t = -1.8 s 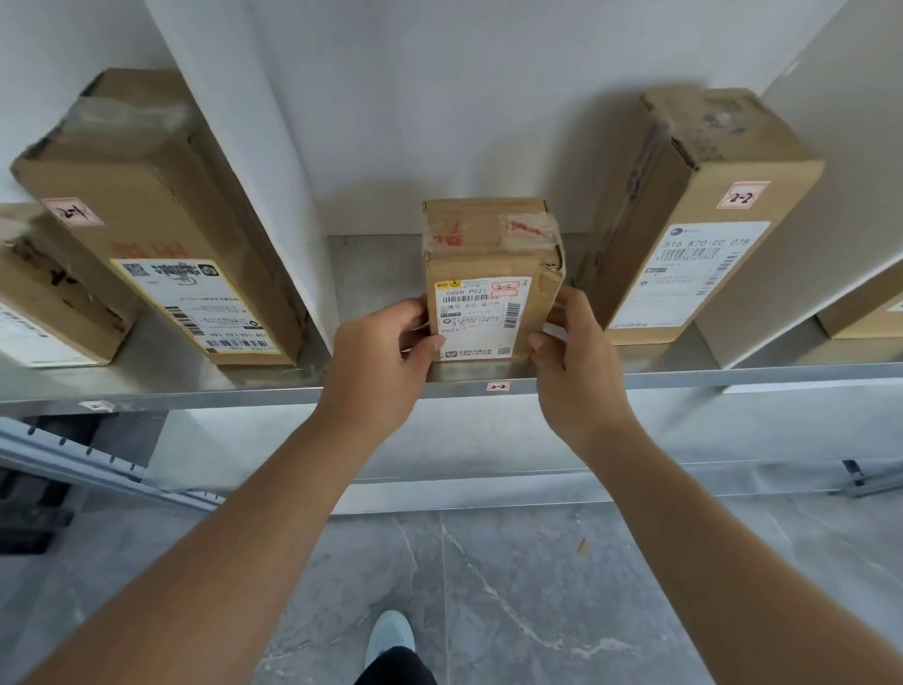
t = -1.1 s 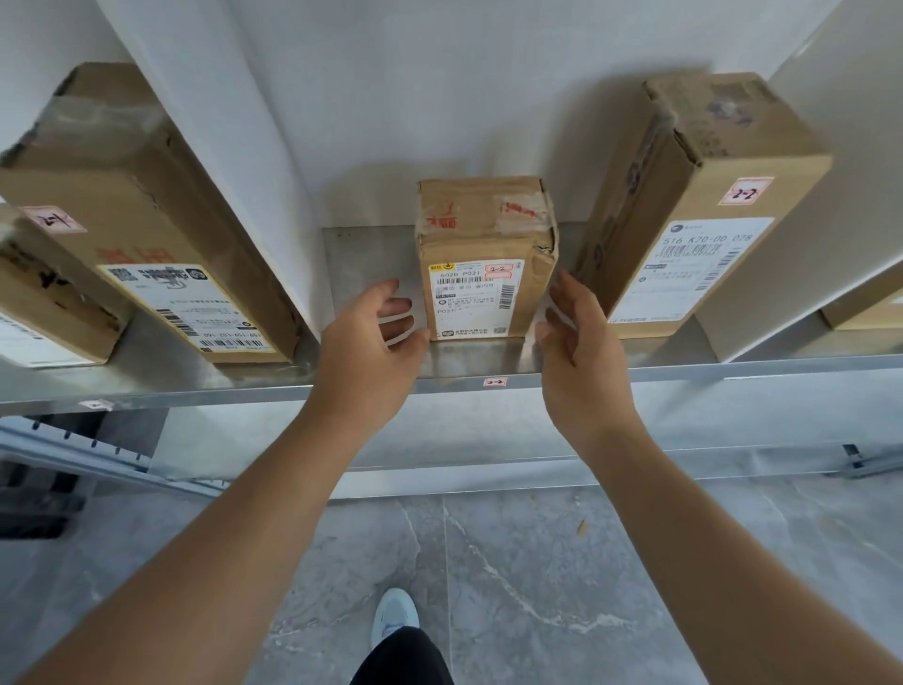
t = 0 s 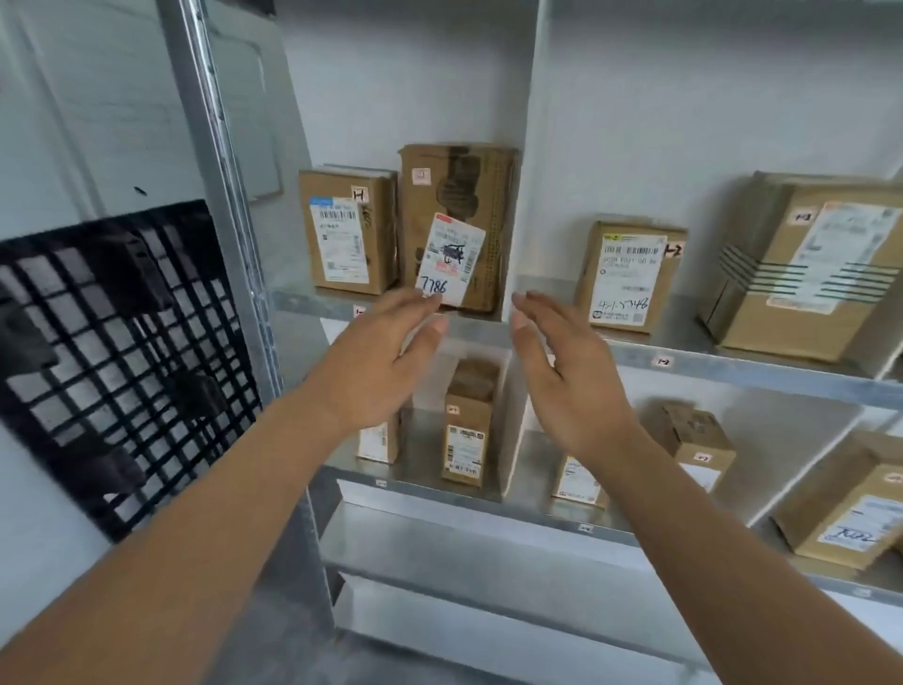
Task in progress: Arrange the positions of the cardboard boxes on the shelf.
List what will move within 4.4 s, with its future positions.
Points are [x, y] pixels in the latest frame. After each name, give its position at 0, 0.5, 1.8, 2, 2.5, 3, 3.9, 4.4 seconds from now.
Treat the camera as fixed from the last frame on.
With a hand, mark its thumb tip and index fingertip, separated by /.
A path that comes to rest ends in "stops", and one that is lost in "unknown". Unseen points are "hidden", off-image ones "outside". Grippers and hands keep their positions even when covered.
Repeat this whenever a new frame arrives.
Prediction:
left hand: [440, 319]/[443, 297] [305, 254]/[316, 251] [319, 247]/[330, 253] [319, 246]/[330, 253] [322, 245]/[332, 250] [314, 251]/[306, 265] [405, 259]/[397, 245] [412, 261]/[420, 263]
right hand: [519, 315]/[509, 294] [375, 256]/[383, 255] [379, 244]/[382, 261] [382, 247]/[385, 260] [385, 250]/[389, 258] [355, 242]/[362, 277] [453, 263]/[458, 273] [468, 251]/[484, 257]

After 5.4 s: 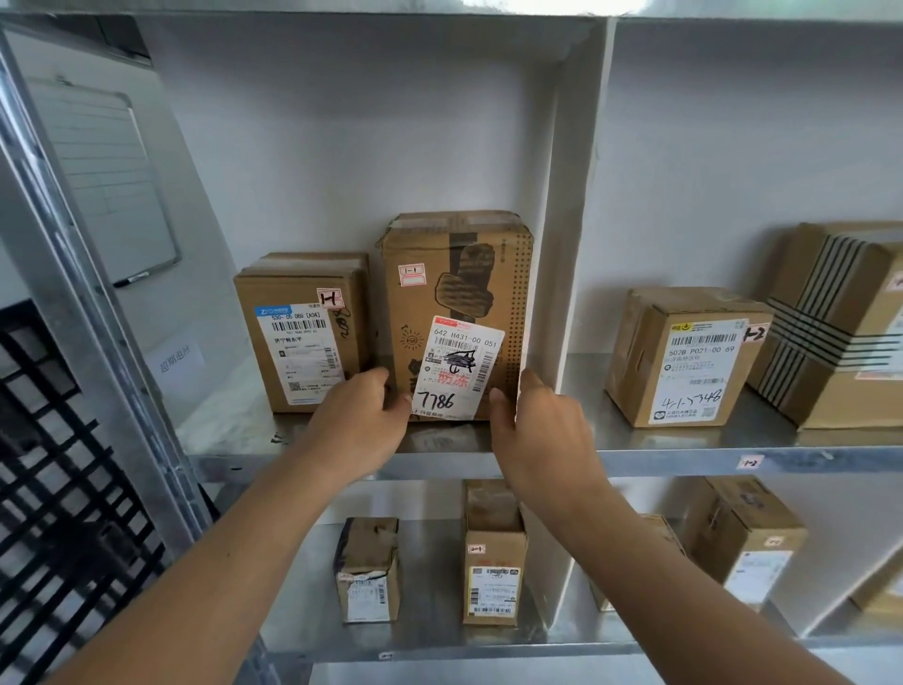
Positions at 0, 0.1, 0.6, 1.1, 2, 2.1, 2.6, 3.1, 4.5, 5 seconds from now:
small cardboard box with yellow-white label marked 1-2: [687, 357] [687, 357] [687, 357] [687, 357] [668, 353] [664, 351] [650, 340] stops
left hand: [409, 391]/[412, 378] [410, 401]/[408, 385] [505, 411]/[490, 372] [707, 431]/[651, 387] [672, 397]/[650, 396] [670, 397]/[658, 385] [647, 386]/[639, 364] [643, 380]/[634, 360] outside/[891, 372] outside/[856, 358]
right hand: [496, 389]/[505, 390] [498, 394]/[507, 406] [575, 402]/[554, 397] [766, 414]/[737, 418] [740, 380]/[720, 386] [736, 378]/[716, 384] [710, 370]/[695, 372] [702, 365]/[690, 370] outside outside

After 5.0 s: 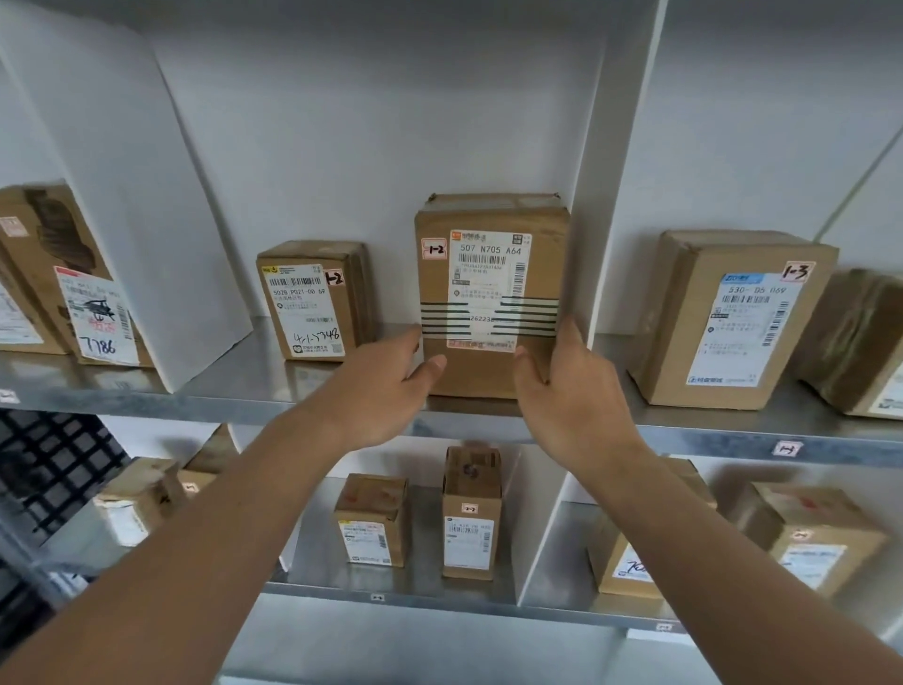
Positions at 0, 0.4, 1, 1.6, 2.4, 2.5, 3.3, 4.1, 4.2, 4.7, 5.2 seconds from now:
cardboard box with blue-white label marked 1-3: [729, 319] [729, 319] [729, 319] [729, 319] [729, 319] [729, 319] [732, 320] [708, 305] stops
left hand: [445, 354]/[439, 325] [441, 343]/[444, 311] [433, 348]/[420, 318] [509, 341]/[493, 295] [850, 379]/[742, 319] [854, 370]/[744, 317] [706, 368]/[678, 370] [671, 353]/[664, 354] [668, 354]/[661, 355] [711, 363]/[660, 347] [885, 376]/[833, 336]
right hand: [527, 347]/[546, 327] [509, 356]/[527, 318] [516, 354]/[527, 335] [567, 344]/[541, 334] outside/[851, 365] outside/[860, 359] [801, 352]/[786, 373] [759, 340]/[737, 343] [756, 339]/[735, 339] [801, 348]/[778, 350] outside

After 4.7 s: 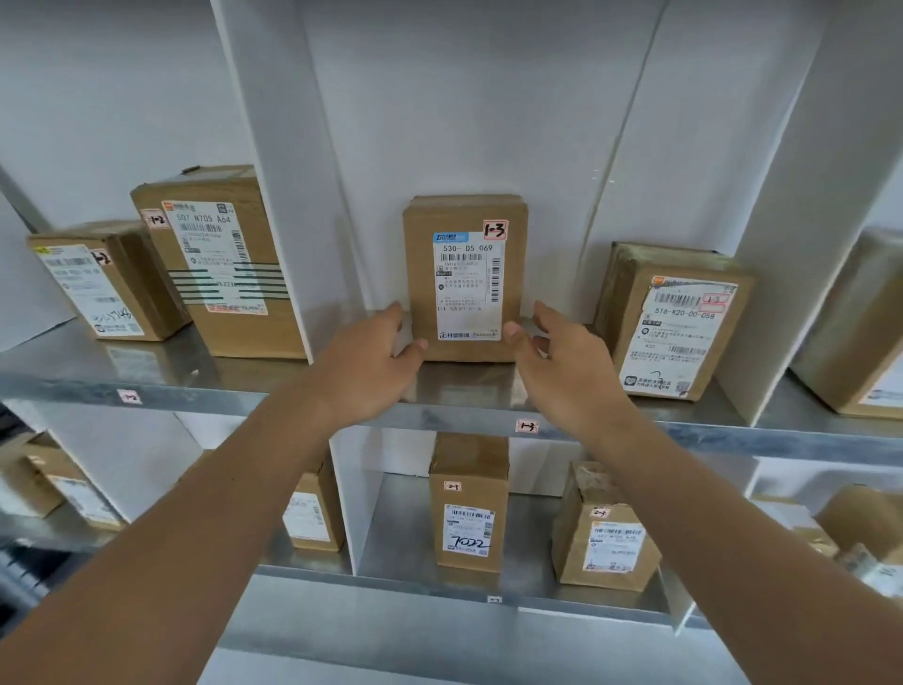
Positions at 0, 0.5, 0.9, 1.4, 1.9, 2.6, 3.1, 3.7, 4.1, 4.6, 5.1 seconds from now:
small cardboard box with worn white label: [673, 322] [673, 322] [673, 322] [654, 321] [651, 316] [652, 300] [671, 306] stops
narrow cardboard box with orange-edged label marked 1-4: [858, 325] [858, 325] [858, 325] [858, 325] [858, 325] [858, 325] [858, 325] [858, 325] [858, 325] [858, 325] [893, 315]
left hand: [426, 339]/[404, 323] [501, 349]/[497, 310] [598, 353]/[575, 358] [653, 354]/[622, 360] [634, 355]/[641, 341] [611, 349]/[627, 325] [670, 362]/[646, 335] outside/[893, 349] outside outside/[894, 354] [883, 393]/[879, 340]
right hand: [511, 323]/[516, 325] [569, 331]/[575, 313] [694, 349]/[676, 339] [725, 363]/[723, 336] [685, 372]/[697, 341] [663, 362]/[688, 319] [717, 360]/[692, 351] outside outside outside outside

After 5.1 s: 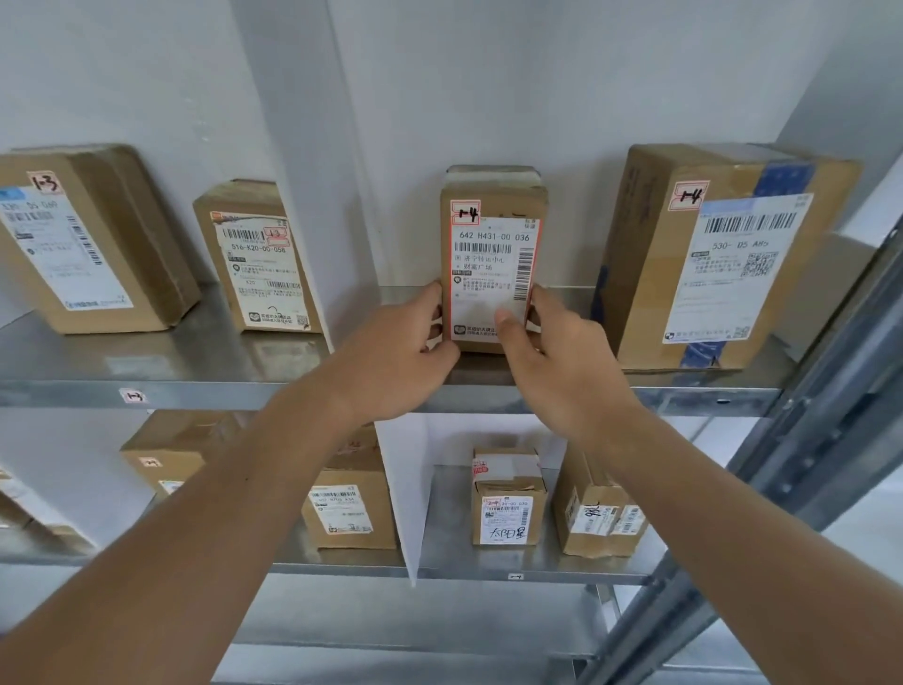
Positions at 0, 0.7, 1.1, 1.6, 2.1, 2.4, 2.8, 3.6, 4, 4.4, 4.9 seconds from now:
cardboard box with blue tape: [715, 257] [715, 257] [715, 257] [715, 257] [715, 257] [673, 259] [663, 252] [662, 240] [672, 243] stops
left hand: [450, 340]/[467, 285] [447, 330]/[439, 288] [460, 314]/[441, 302] [564, 292]/[543, 331] [690, 302]/[661, 316] [689, 309]/[658, 283] [640, 315]/[647, 269] [626, 309]/[594, 265] [625, 389]/[604, 336] [533, 468]/[527, 425] [500, 528]/[495, 486]
right hand: [499, 309]/[505, 279] [501, 301]/[503, 282] [532, 304]/[518, 321] [657, 295]/[649, 363] [818, 289]/[784, 289] [772, 303]/[793, 278] [731, 317]/[757, 274] [712, 315]/[719, 282] [714, 382]/[702, 375] [616, 469]/[606, 444] [572, 542]/[572, 549]

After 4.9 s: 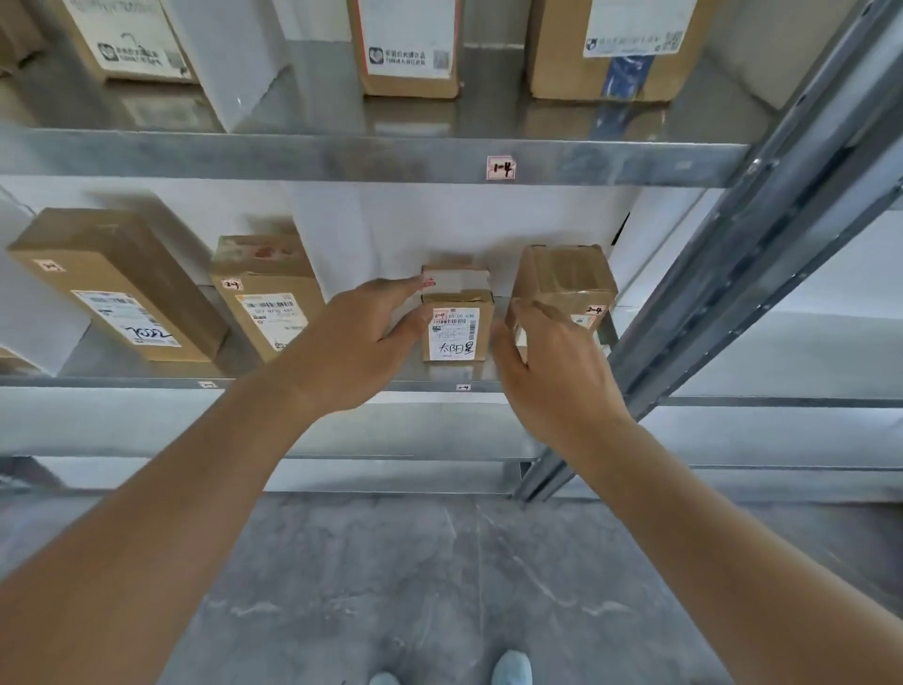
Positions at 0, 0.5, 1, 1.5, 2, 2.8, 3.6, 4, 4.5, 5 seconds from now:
small cardboard box with white tape: [456, 314] [456, 314] [456, 309] [451, 296] stops
taped cardboard box with two labels marked 786: [564, 294] [564, 294] [564, 294] [564, 294] [564, 294] [564, 294] [574, 310] [564, 302] [556, 289] [556, 288]
left hand: [426, 304]/[427, 271] [431, 352]/[419, 345] [436, 357]/[438, 323] [432, 349]/[435, 314] [436, 354]/[429, 348] [502, 374]/[490, 345] [544, 371]/[529, 356] [538, 365]/[529, 333] [528, 355]/[525, 319] [515, 346]/[507, 333]
right hand: [501, 318]/[503, 331] [478, 345]/[484, 337] [466, 345]/[472, 328] [458, 341]/[467, 317] [473, 346]/[472, 345] [554, 373]/[564, 339] [577, 362]/[583, 323] [565, 354]/[585, 328] [558, 352]/[563, 314] [556, 341]/[552, 322]

